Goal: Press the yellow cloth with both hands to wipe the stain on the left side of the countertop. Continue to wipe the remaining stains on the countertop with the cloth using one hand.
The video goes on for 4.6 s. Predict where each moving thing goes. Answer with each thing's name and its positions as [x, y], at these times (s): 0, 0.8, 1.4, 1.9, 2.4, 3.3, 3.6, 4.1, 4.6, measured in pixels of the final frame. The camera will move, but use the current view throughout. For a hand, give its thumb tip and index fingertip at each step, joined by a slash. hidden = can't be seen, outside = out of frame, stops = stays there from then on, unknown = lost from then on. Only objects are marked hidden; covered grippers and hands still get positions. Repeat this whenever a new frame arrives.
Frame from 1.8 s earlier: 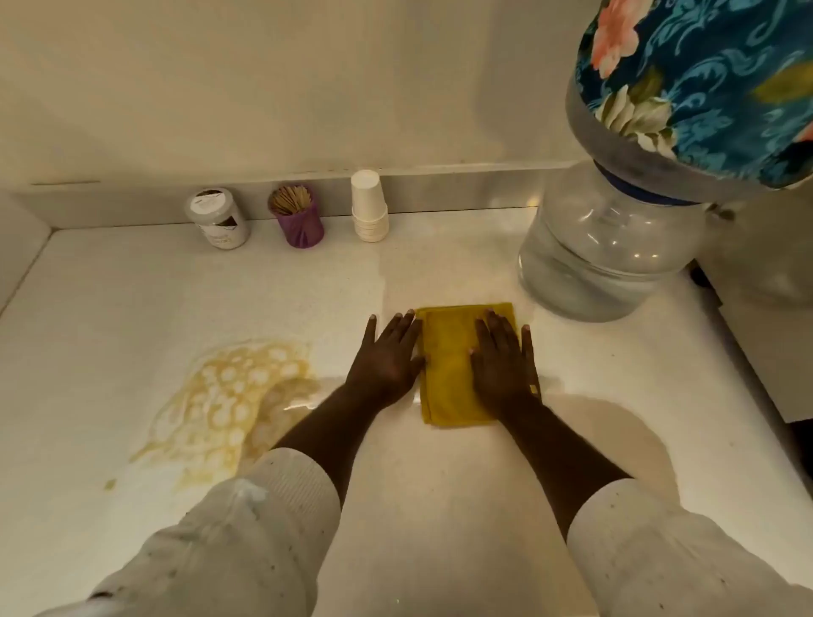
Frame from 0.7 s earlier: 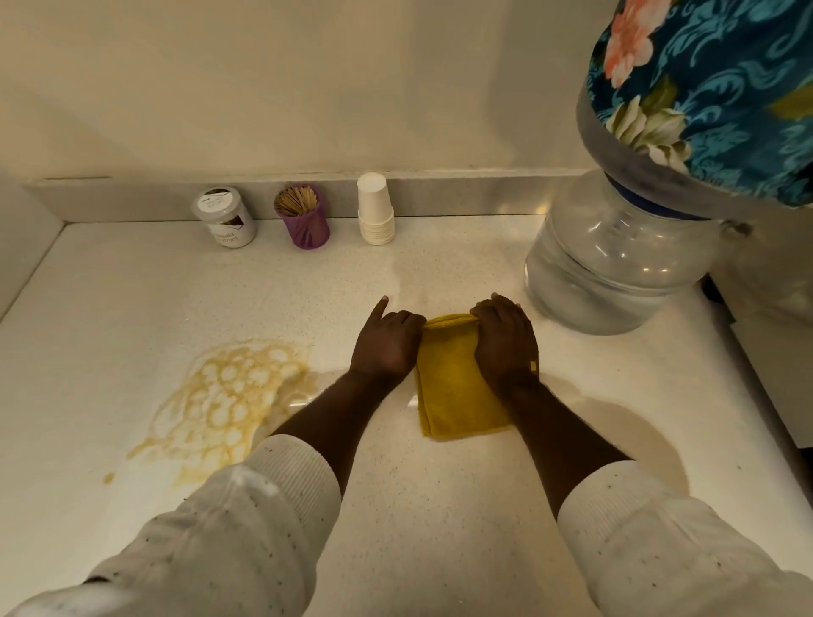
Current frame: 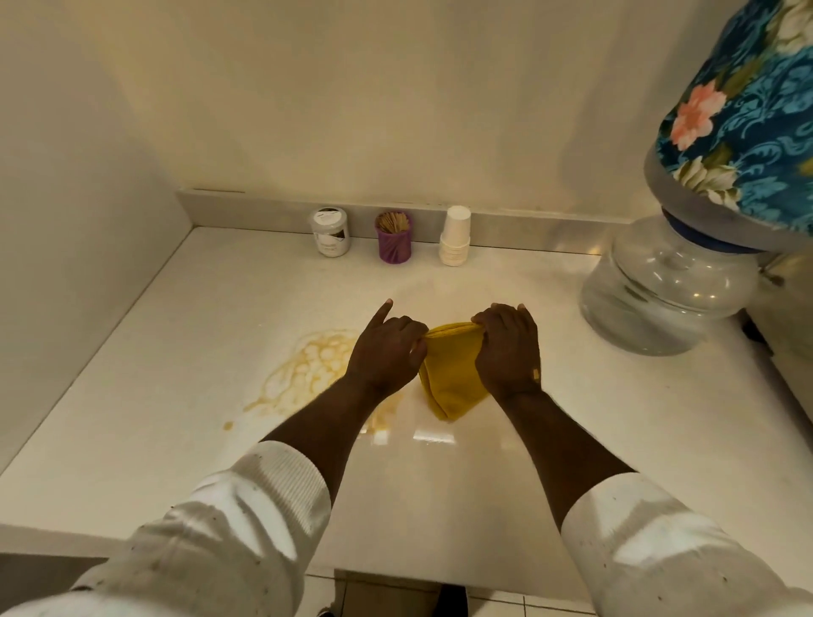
folded yellow cloth: [455, 366] [343, 387] [374, 357] [378, 357] [378, 353] [303, 392] [314, 386] [260, 425] [343, 430]
left hand: [421, 338]/[420, 333] [314, 339]/[318, 331] [340, 315]/[344, 311] [337, 326]/[333, 302] [252, 343]/[241, 315] [242, 352]/[241, 322] [228, 369]/[227, 340] [226, 383]/[226, 352] [250, 402]/[251, 367]
right hand: [489, 334]/[481, 323] [388, 354]/[384, 336] [402, 319]/[398, 310] [372, 337]/[387, 313] [346, 344]/[378, 315] [267, 388]/[297, 346] [273, 380]/[309, 342] [216, 428]/[252, 379] [301, 418]/[346, 380]

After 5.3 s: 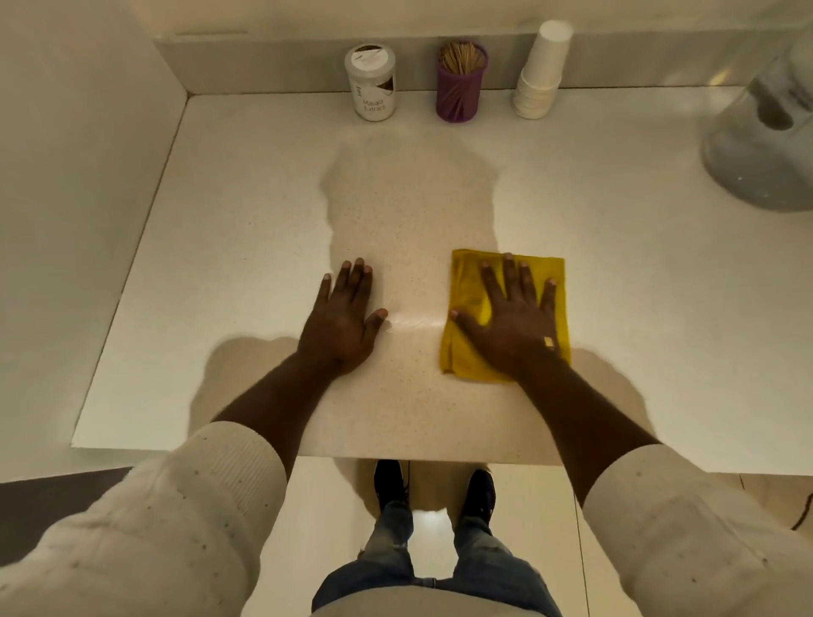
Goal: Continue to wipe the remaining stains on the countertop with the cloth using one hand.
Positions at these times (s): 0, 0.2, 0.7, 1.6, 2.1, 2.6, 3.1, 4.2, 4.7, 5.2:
folded yellow cloth: [506, 317] [509, 304] [454, 357] [402, 241] [340, 291] [469, 328] [543, 283] [440, 205] [348, 253] [434, 330]
left hand: [384, 312]/[367, 270] [398, 315]/[378, 274] [395, 309]/[372, 268] [335, 242]/[310, 206] [312, 241]/[277, 212] [397, 290]/[364, 246] [413, 274]/[384, 231] [343, 214]/[312, 180] [319, 199]/[288, 178] [377, 280]/[350, 233]
right hand: [458, 307]/[492, 260] [461, 296]/[496, 249] [403, 366]/[422, 303] [354, 238]/[384, 194] [294, 300]/[319, 245] [427, 321]/[458, 271] [500, 272]/[535, 233] [391, 197]/[423, 161] [302, 258]/[328, 208] [394, 324]/[427, 273]

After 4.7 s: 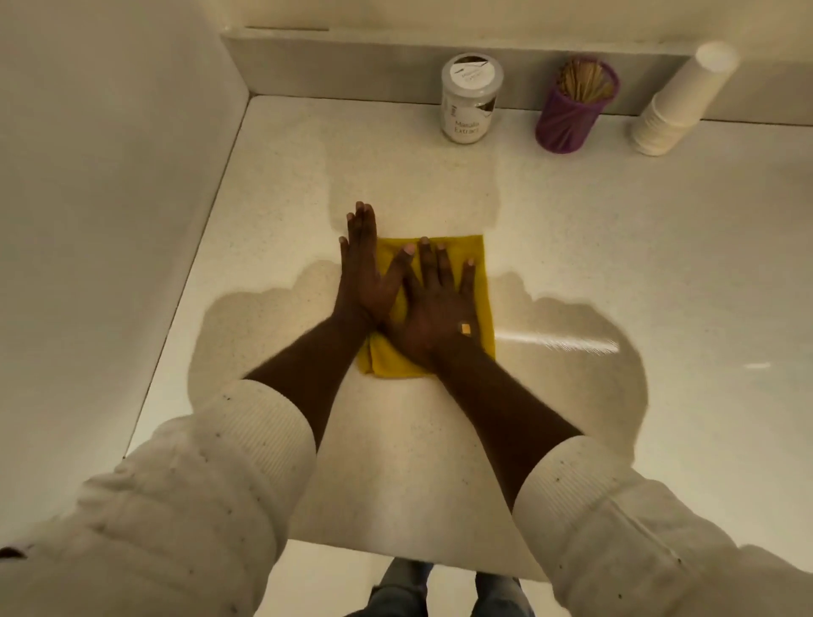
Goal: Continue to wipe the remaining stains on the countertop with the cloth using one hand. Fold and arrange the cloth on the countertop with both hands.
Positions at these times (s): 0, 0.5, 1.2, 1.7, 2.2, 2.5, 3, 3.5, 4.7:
folded yellow cloth: [427, 305] [528, 414] [649, 420] [639, 421] [657, 428] [707, 415] outside outside [770, 319]
left hand: [404, 246]/[365, 212] [469, 353]/[437, 289] [604, 353]/[585, 308] [600, 355]/[616, 323] [607, 349]/[623, 327] [665, 333]/[684, 312] outside [777, 263]/[782, 248] [776, 318]/[748, 266]
right hand: [375, 309]/[407, 250] [480, 402]/[523, 344] [707, 374]/[703, 337] [705, 375]/[692, 348] [763, 384]/[718, 359] outside/[812, 349] outside outside [777, 308]/[800, 264]

